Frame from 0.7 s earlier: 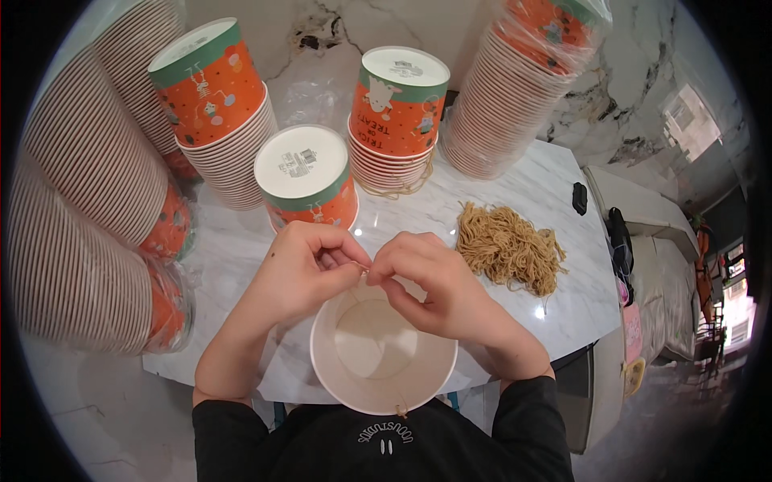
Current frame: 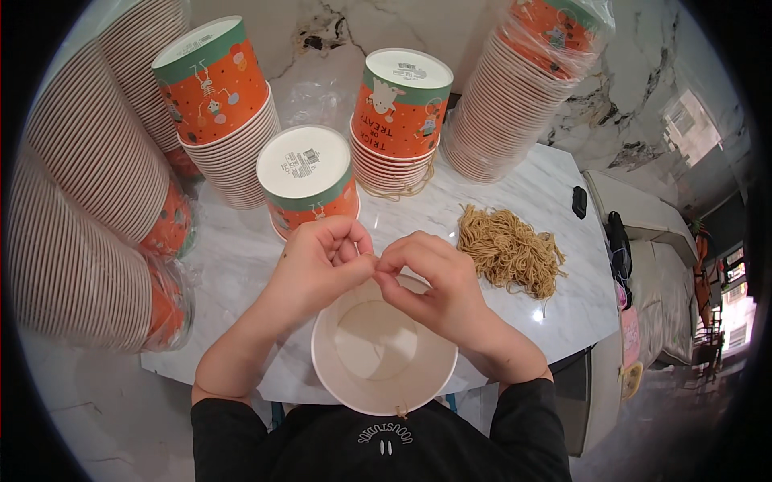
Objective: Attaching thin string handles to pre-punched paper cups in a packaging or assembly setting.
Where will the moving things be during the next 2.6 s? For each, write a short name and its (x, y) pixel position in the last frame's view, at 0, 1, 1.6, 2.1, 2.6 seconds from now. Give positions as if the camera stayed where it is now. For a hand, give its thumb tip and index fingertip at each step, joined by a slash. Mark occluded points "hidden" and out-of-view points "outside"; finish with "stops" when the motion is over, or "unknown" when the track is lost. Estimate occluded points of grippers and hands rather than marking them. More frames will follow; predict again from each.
thin tan string handle: (374, 301) (373, 316) (378, 323) (374, 319) (371, 325)
right hand: (380, 282)/(386, 271) (385, 285)/(383, 267) (392, 261)/(396, 250) (391, 259)/(387, 256) (388, 262)/(385, 262)

